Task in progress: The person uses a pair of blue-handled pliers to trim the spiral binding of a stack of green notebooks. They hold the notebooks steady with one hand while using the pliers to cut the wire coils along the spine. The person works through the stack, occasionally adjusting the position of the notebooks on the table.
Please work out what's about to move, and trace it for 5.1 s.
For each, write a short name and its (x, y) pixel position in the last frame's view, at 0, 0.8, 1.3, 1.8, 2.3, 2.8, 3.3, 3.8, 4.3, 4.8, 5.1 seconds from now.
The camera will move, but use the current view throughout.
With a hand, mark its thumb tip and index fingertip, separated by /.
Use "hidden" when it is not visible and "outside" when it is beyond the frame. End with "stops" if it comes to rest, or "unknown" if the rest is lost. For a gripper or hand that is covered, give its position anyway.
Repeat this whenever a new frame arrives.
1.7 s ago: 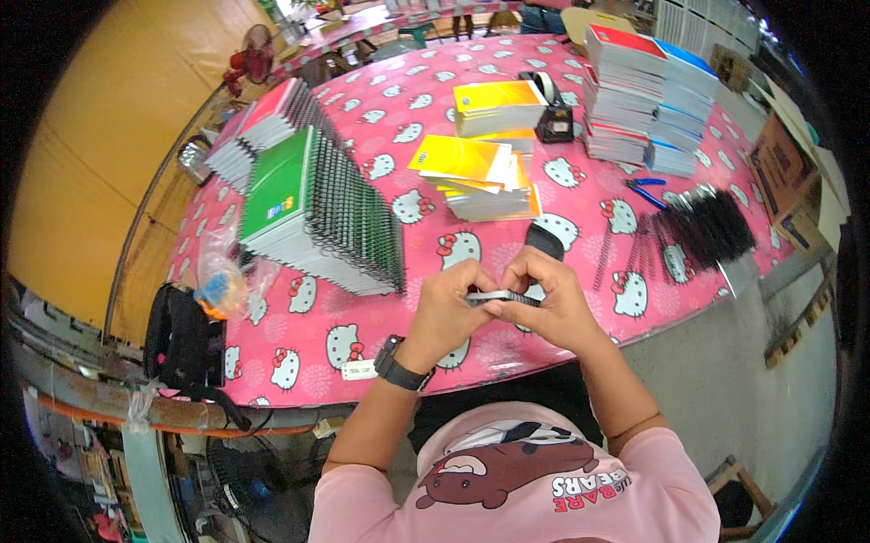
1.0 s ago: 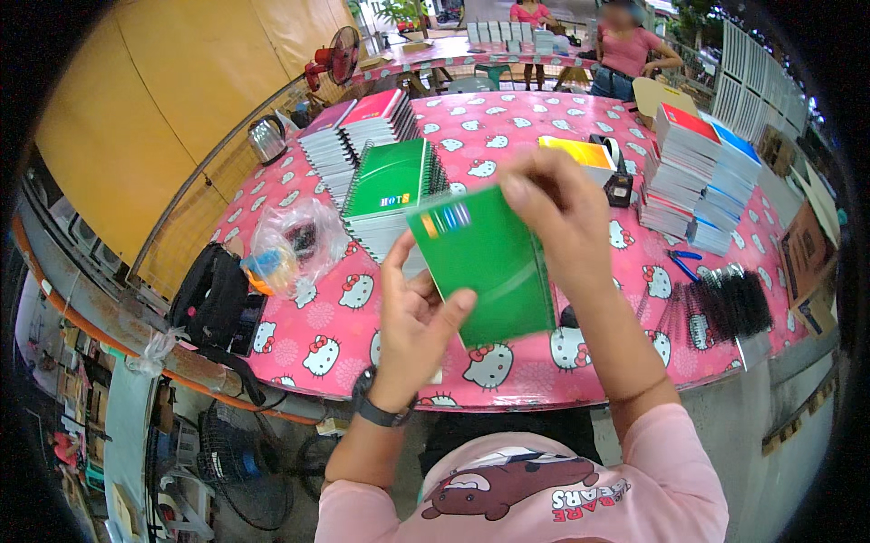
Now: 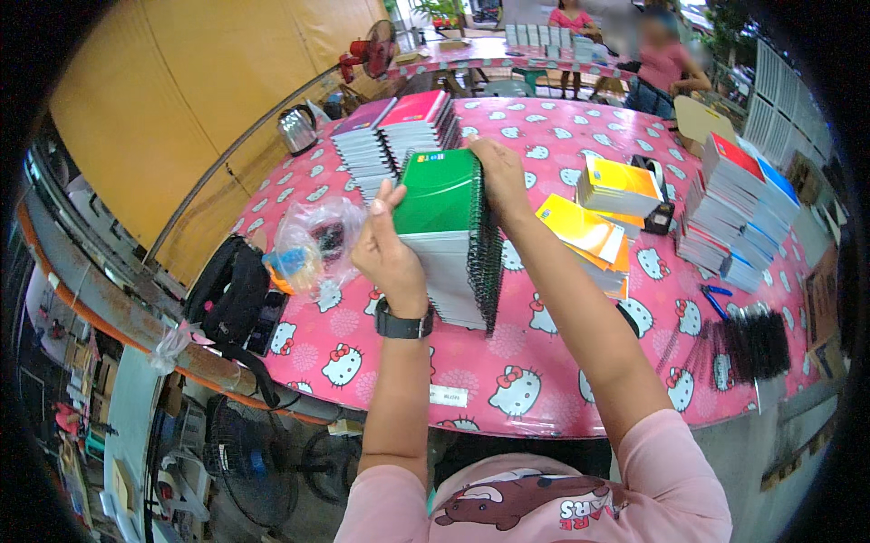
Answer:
green spiral notebook: (439, 193) (457, 174) (486, 149) (501, 146) (435, 178) (371, 193) (386, 202) (424, 188) (440, 186) stops
stack of green spiral notebooks: (455, 251) (457, 250) (481, 221) (499, 219) (457, 236) (416, 244) (421, 248) (448, 240) (457, 241) stops
blue-handled pliers: (714, 296) (714, 296) (714, 296) (714, 296) (714, 296) (714, 296) (714, 296) (714, 296) (709, 286) (712, 263) (678, 291)
left hand: (370, 203)/(390, 183) (380, 209)/(402, 190) (462, 296)/(435, 251) (470, 315)/(459, 269) (439, 304)/(444, 283) (422, 322)/(413, 305) (430, 318)/(424, 300) (416, 286)/(419, 271) (352, 188)/(393, 178) (331, 251)/(334, 220) (351, 233)/(359, 198)
right hand: (472, 137)/(460, 156) (501, 134)/(477, 157) (519, 210)/(509, 216) (531, 251)/(521, 236) (518, 294)/(517, 275) (596, 302)/(593, 292) (701, 297)/(704, 277) (714, 310)/(715, 272) (711, 300)/(720, 285) (708, 279)/(700, 261) (670, 315)/(659, 290)

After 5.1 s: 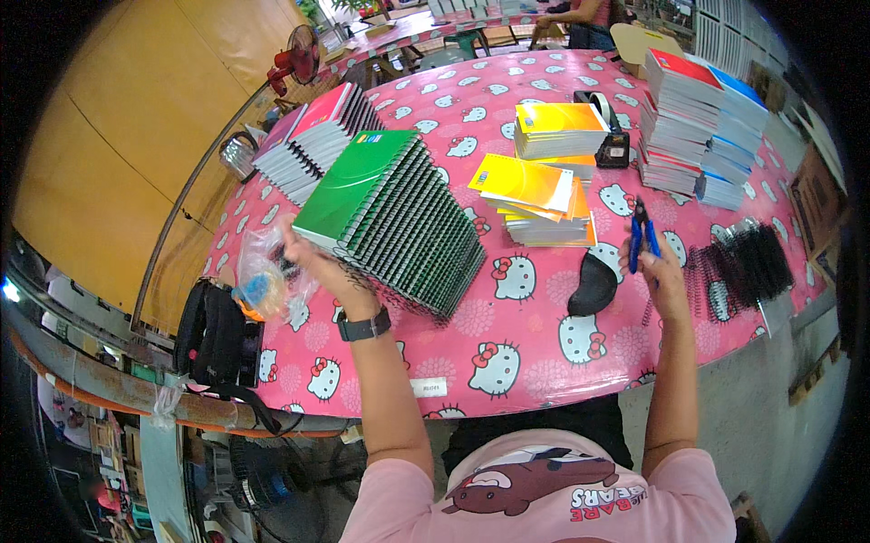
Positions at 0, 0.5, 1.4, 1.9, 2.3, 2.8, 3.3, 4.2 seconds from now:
green spiral notebook: (355, 185) (355, 185) (355, 185) (368, 170) (369, 170) (366, 168) (362, 166) (362, 160)
blue-handled pliers: (642, 231) (599, 282) (603, 288) (595, 289) (525, 311) stops
left hand: (282, 254)/(290, 215) (322, 248)/(317, 213) (311, 271)/(274, 247) (343, 261)/(332, 228) (330, 262)/(357, 227) (403, 259)/(382, 240) (384, 268)/(386, 236) (377, 265)/(394, 239)
right hand: (645, 255)/(628, 230) (601, 305)/(586, 282) (603, 310)/(588, 286) (595, 310)/(581, 287) (533, 328)/(533, 291) (467, 260)/(469, 235) (478, 278)/(471, 244) (484, 275)/(477, 241)

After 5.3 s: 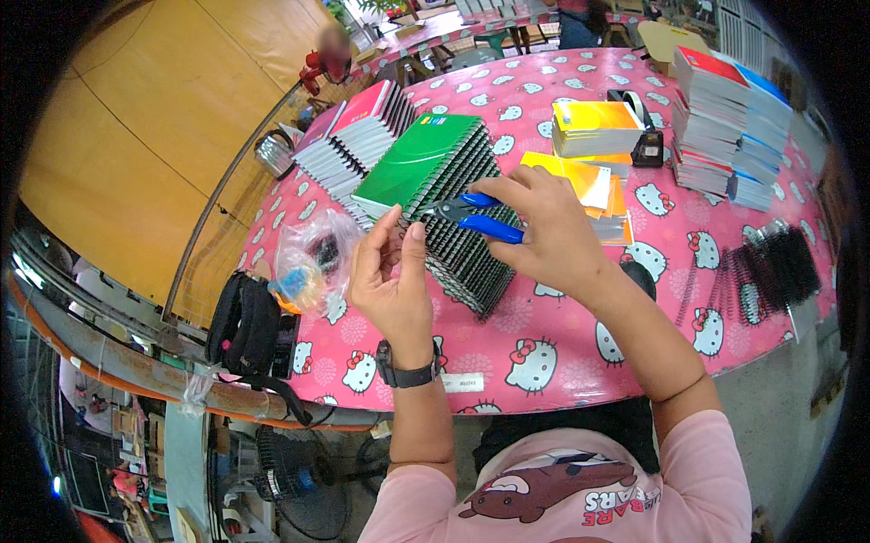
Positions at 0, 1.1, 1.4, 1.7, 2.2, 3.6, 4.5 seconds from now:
blue-handled pliers: (470, 214) (475, 227) (466, 235) (477, 238) (478, 238) (543, 238) (486, 248)
left hand: (415, 229)/(392, 209) (414, 240)/(391, 223) (417, 245)/(394, 230) (416, 246)/(395, 232) (397, 249)/(375, 236) (402, 290)/(383, 274) (422, 249)/(418, 247)
right hand: (497, 231)/(487, 186) (493, 253)/(494, 218) (491, 255)/(491, 219) (498, 258)/(499, 224) (496, 256)/(499, 231) (528, 262)/(540, 229) (500, 265)/(498, 230)

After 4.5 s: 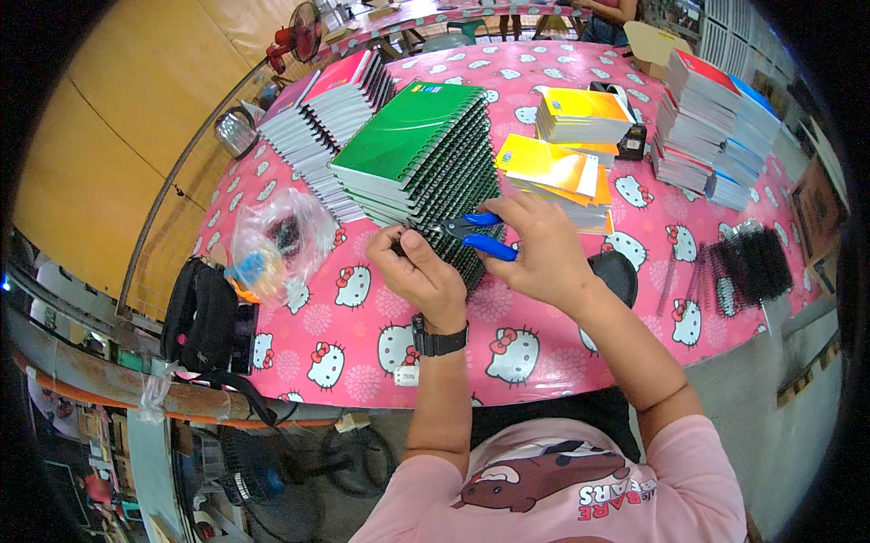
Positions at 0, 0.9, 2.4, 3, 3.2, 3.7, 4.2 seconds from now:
blue-handled pliers: (473, 232) (473, 245) (493, 250) (536, 275) (519, 276) (530, 287) (470, 262)
left hand: (408, 231)/(399, 228) (396, 233)/(401, 237) (346, 249)/(376, 252) (278, 235)/(283, 232) (269, 238)/(269, 240) (341, 246)/(336, 229) (438, 272)/(417, 254)
right hand: (489, 250)/(489, 212) (489, 266)/(494, 238) (503, 269)/(509, 250) (537, 294)/(538, 281) (527, 295)/(529, 282) (526, 301)/(527, 277) (490, 281)/(490, 243)

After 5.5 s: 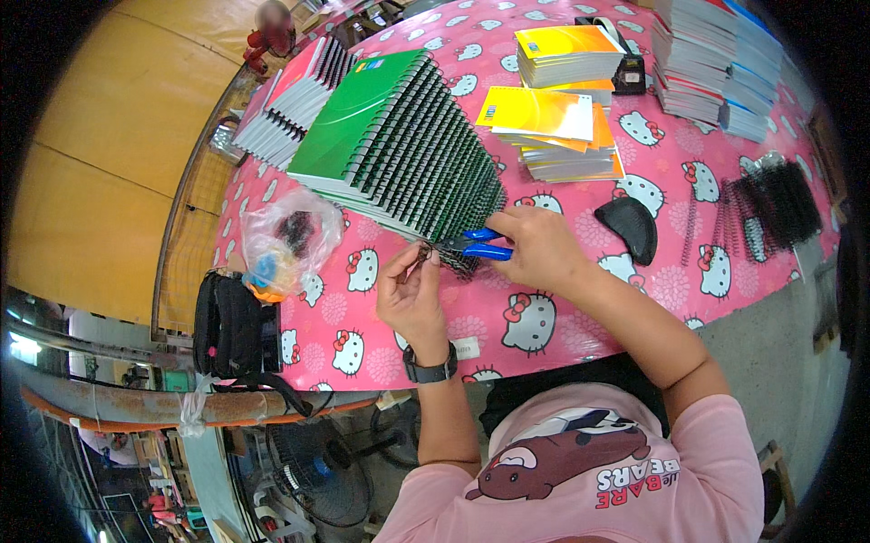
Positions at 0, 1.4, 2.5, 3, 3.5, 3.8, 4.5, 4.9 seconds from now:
blue-handled pliers: (474, 244) (484, 251) (489, 252) (548, 227) (521, 255) (499, 256) (502, 256) (506, 254)
left hand: (430, 260)/(410, 249) (424, 256)/(424, 250) (406, 248)/(426, 252) (292, 257)/(309, 253) (398, 252)/(391, 240) (469, 279)/(444, 259) (458, 270)/(442, 261) (456, 271)/(438, 263)
right hand: (497, 257)/(496, 230) (505, 268)/(498, 227) (506, 259)/(505, 233) (548, 245)/(545, 219) (534, 268)/(531, 242) (516, 271)/(510, 238) (518, 268)/(516, 240) (524, 271)/(523, 245)

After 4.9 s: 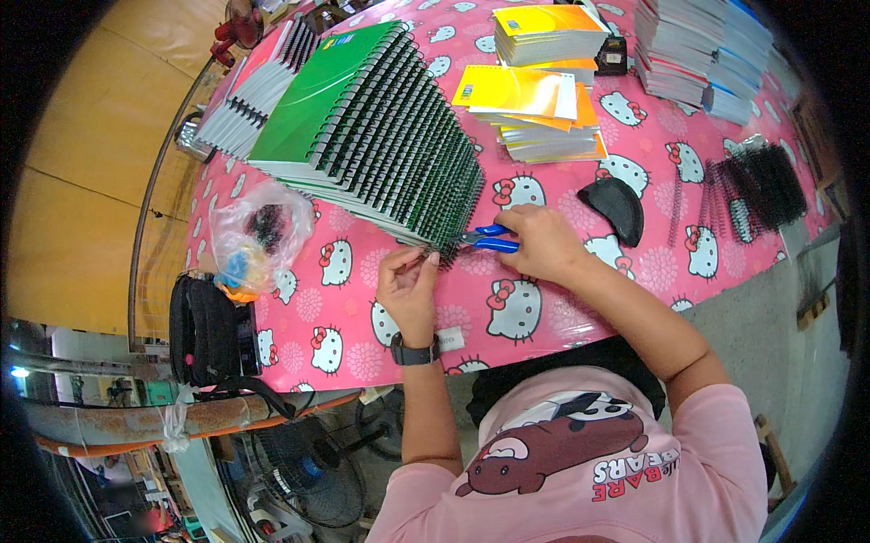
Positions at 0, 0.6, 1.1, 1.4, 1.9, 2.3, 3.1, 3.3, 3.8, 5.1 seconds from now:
left hand: (434, 259)/(415, 252) (405, 256)/(387, 256) (309, 228)/(304, 224) (392, 242)/(364, 206) (423, 243)/(393, 205) (433, 241)/(339, 205) (435, 238)/(342, 210) (437, 239)/(343, 209) (432, 237)/(344, 209) (434, 237)/(339, 214)

